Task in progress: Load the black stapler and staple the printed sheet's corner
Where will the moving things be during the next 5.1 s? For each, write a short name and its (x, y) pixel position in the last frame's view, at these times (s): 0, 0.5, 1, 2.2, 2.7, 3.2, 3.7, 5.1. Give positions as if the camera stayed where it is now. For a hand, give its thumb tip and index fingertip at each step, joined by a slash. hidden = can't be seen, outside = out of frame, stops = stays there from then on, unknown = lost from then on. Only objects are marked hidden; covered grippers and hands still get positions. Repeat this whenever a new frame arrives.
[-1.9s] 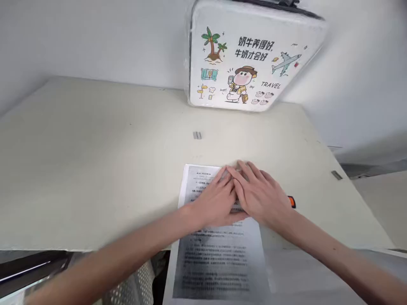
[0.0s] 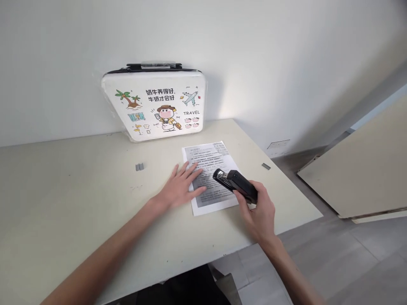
black stapler with orange button: (236, 185) (231, 185) (200, 181) (163, 183) (163, 183) (161, 184) (152, 189) (157, 184)
printed paper sheet: (212, 176) (232, 168) (231, 173) stops
left hand: (206, 189)/(203, 171) (212, 180)/(214, 165) (150, 185)/(158, 188) (118, 180)/(126, 179) (117, 180)/(124, 178) (119, 179)/(127, 178) (124, 181)/(139, 179) (134, 182)/(144, 185)
right hand: (239, 193)/(243, 185) (235, 193)/(238, 185) (204, 186)/(206, 180) (178, 171)/(174, 173) (178, 172)/(174, 171) (168, 188)/(166, 183) (172, 187)/(153, 193) (177, 182)/(158, 186)

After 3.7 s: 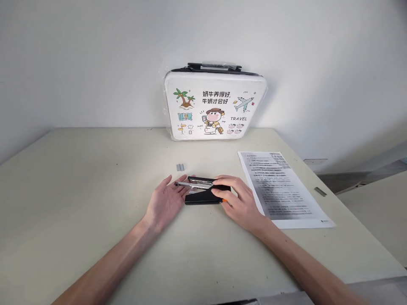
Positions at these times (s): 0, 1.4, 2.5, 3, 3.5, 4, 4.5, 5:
black stapler with orange button: (207, 191) (211, 185) (217, 179) (215, 183) (211, 169) (185, 160) (185, 154) (185, 154)
gray staple strip: hidden (179, 181) (172, 188) (182, 197) (172, 188) (173, 188) (196, 208) (325, 195)
left hand: (175, 176)/(187, 175) (186, 179)/(193, 183) (186, 183)/(183, 171) (195, 196)/(196, 182) (173, 176)/(185, 180) (171, 178)/(183, 180) (192, 183)/(212, 195) (198, 183)/(211, 192)
right hand: (227, 192)/(211, 196) (233, 188)/(216, 189) (229, 185)/(226, 180) (219, 188)/(221, 183) (212, 177)/(221, 175) (186, 164)/(191, 158) (204, 203)/(198, 207) (320, 194)/(324, 202)

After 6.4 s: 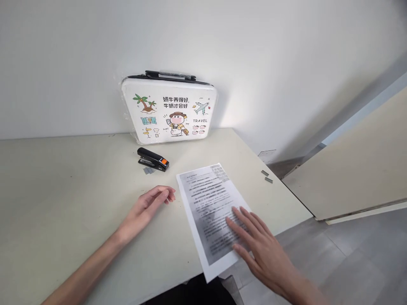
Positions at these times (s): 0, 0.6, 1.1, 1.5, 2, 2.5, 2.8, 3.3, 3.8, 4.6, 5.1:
black stapler with orange button: (153, 160) (153, 160) (153, 163) (179, 163) (200, 182) (200, 180) (201, 180) (208, 180) stops
printed paper sheet: (215, 216) (149, 248) (150, 235) stops
gray staple strip: (146, 171) (146, 171) (146, 171) (146, 171) (146, 171) (146, 171) (146, 171) (145, 171) (143, 171) (167, 178) (172, 180)
left hand: (169, 192)/(174, 198) (174, 211)/(174, 190) (173, 215)/(173, 188) (171, 214)/(172, 188) (169, 208)/(169, 183) (186, 190)/(186, 183) (192, 184)/(187, 184) (169, 182)/(166, 173) (149, 173)/(146, 171) (170, 173)/(171, 183) (174, 182)/(176, 179)
right hand: (234, 244)/(226, 219) (165, 274)/(158, 255) (159, 172)/(165, 159) (182, 165)/(185, 164) (207, 184)/(207, 180) (213, 171)/(205, 176) (208, 179)/(206, 177) (213, 186)/(213, 179) stops

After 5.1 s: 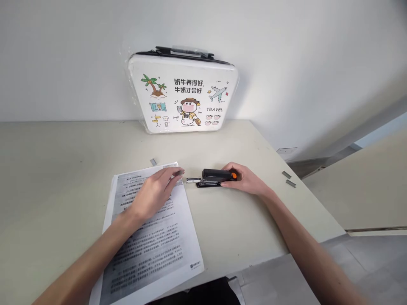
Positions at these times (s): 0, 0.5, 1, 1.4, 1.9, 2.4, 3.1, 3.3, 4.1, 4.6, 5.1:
black stapler with orange button: (218, 177) (217, 180) (216, 179) (216, 180) (216, 180) (217, 180) (217, 180) (217, 180) (216, 180) (214, 187) (210, 192)
gray staple strip: (179, 173) (191, 181) (193, 183) (192, 183) (190, 181) (190, 180) (190, 182) (190, 182) (190, 184) (197, 199) hidden
left hand: (181, 176)/(183, 173) (192, 185)/(196, 181) (193, 184)/(196, 181) (192, 184)/(194, 184) (188, 181)/(196, 177) (191, 183)/(194, 179) (191, 183)/(193, 181) (192, 184)/(194, 181) (190, 187)/(188, 182) (197, 204)/(197, 200) (201, 205)/(193, 199)
right hand: (222, 184)/(226, 177) (222, 188)/(227, 181) (222, 187)/(227, 181) (222, 187)/(226, 181) (222, 188)/(226, 181) (222, 187)/(226, 181) (222, 187)/(226, 181) (222, 188)/(226, 181) (222, 188)/(225, 181) (222, 190)/(218, 182) (218, 196)/(215, 189)

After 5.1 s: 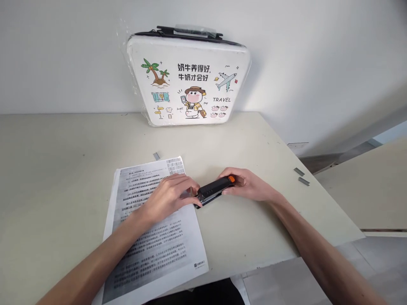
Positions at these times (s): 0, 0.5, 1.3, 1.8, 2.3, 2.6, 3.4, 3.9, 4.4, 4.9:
black stapler with orange button: (215, 189) (216, 184) (216, 184) (216, 184) (217, 184) (217, 184) (216, 183) (213, 185) (206, 188) (203, 190)
printed paper sheet: (154, 226) (154, 226) (153, 235) (151, 244) (157, 246) (159, 245) (168, 249) (173, 246) (173, 248) (178, 246)
left hand: (205, 203)/(197, 196) (183, 172)/(180, 172) (176, 169)/(167, 164) (174, 168)/(174, 170) (178, 169)/(180, 170) (177, 170)/(178, 168) (180, 177)/(184, 174) (189, 224)/(201, 197) (194, 229)/(207, 204) (197, 228)/(210, 202)
right hand: (223, 194)/(221, 186) (224, 188)/(221, 179) (223, 189)/(222, 179) (223, 189)/(222, 180) (221, 189)/(221, 181) (221, 189)/(222, 181) (222, 189)/(221, 180) (214, 176)/(209, 173) (194, 168)/(196, 181) (192, 173)/(194, 183)

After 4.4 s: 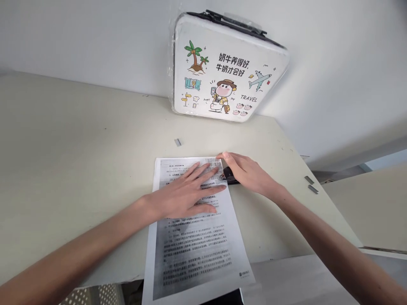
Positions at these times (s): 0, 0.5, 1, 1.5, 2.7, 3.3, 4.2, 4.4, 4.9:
black stapler with orange button: (231, 175) (228, 176) (225, 177) (224, 177) (236, 177) (275, 195) (315, 182) (313, 182) (279, 173)
printed paper sheet: (194, 226) (200, 225) (199, 226) (199, 226) (189, 226) (191, 227) (274, 168) (279, 169) (279, 171)
right hand: (225, 153)/(219, 168) (221, 158)/(216, 169) (219, 160)/(214, 169) (220, 161)/(213, 167) (235, 180)/(229, 177) (281, 202)/(275, 193) (322, 191)/(318, 183) (319, 190)/(316, 182) (285, 181)/(283, 174)

